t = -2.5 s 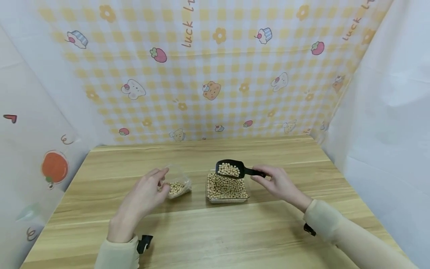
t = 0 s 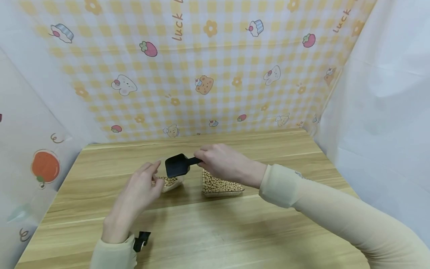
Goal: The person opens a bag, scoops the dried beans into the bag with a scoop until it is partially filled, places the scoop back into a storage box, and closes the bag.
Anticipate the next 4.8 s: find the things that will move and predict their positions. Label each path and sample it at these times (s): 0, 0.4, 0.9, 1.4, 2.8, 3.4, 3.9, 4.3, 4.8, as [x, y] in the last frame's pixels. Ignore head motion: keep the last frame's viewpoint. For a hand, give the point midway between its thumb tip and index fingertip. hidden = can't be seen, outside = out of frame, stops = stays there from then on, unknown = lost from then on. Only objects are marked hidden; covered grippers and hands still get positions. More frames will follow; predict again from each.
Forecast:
black plastic scoop: [181, 164] [186, 160] [227, 160] [244, 169] [233, 172] [231, 174] [228, 177] [228, 175] [229, 171]
clear plastic zip bag: [171, 182] [168, 179] [170, 176] [169, 174] [165, 173] stops
left hand: [156, 171] [152, 169] [153, 169] [151, 163] [148, 162] stops
right hand: [197, 166] [206, 163] [242, 164] [259, 173] [245, 174] [242, 175] [240, 180] [239, 176] [242, 174]

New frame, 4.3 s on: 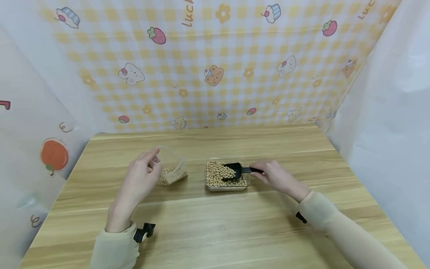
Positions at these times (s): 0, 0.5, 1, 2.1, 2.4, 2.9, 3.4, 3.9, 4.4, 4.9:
black plastic scoop: [236, 171] [237, 167] [222, 157] [175, 151] [175, 152] [177, 151] [182, 145] [223, 152] [243, 166] [244, 168]
right hand: [248, 173] [252, 171] [239, 161] [187, 150] [186, 151] [190, 149] [197, 145] [240, 155] [257, 168] [259, 171]

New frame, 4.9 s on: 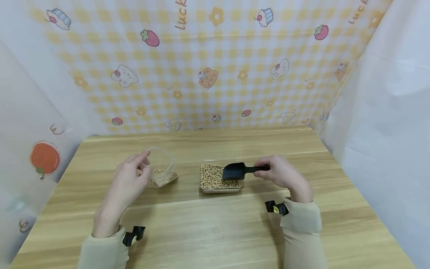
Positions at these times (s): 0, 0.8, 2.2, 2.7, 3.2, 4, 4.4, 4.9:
black plastic scoop: [239, 170] [238, 169] [230, 175] [227, 175] [225, 173] [224, 172] [223, 171] [220, 168]
right hand: [253, 173] [253, 173] [239, 178] [236, 176] [236, 175] [234, 173] [233, 173] [233, 170]

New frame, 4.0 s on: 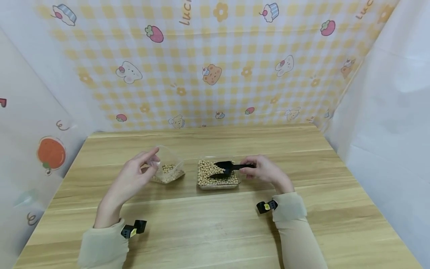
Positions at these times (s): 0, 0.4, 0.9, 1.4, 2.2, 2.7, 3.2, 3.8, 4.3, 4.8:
black plastic scoop: [227, 169] [226, 169] [223, 165] [228, 160] [214, 146] [177, 154] [169, 153] [166, 154] [192, 142] [231, 168]
right hand: [237, 170] [236, 171] [236, 167] [243, 164] [233, 149] [195, 152] [182, 152] [169, 151] [207, 140] [242, 165]

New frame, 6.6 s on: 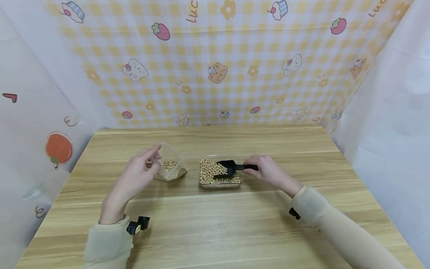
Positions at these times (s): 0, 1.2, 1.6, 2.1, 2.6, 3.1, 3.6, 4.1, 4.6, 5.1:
black plastic scoop: [230, 169] [226, 157] [203, 152] [186, 151] [181, 147] [178, 147] [180, 145] [178, 144] [208, 122] [240, 161]
right hand: [241, 170] [242, 161] [222, 154] [203, 151] [197, 147] [194, 144] [197, 145] [195, 141] [227, 120] [253, 159]

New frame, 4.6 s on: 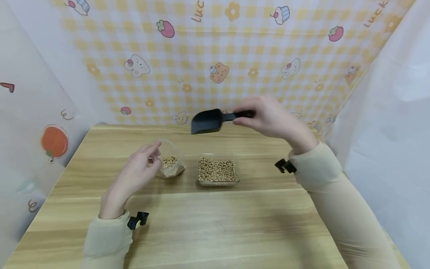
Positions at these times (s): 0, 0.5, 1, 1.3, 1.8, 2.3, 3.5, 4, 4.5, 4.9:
black plastic scoop: [211, 120] [239, 159] [239, 165] [233, 167] [230, 168] [227, 168] [225, 165] [227, 160] [228, 152] [206, 145]
right hand: [230, 119] [252, 158] [249, 164] [242, 167] [239, 168] [235, 169] [235, 165] [241, 161] [244, 154] [224, 148]

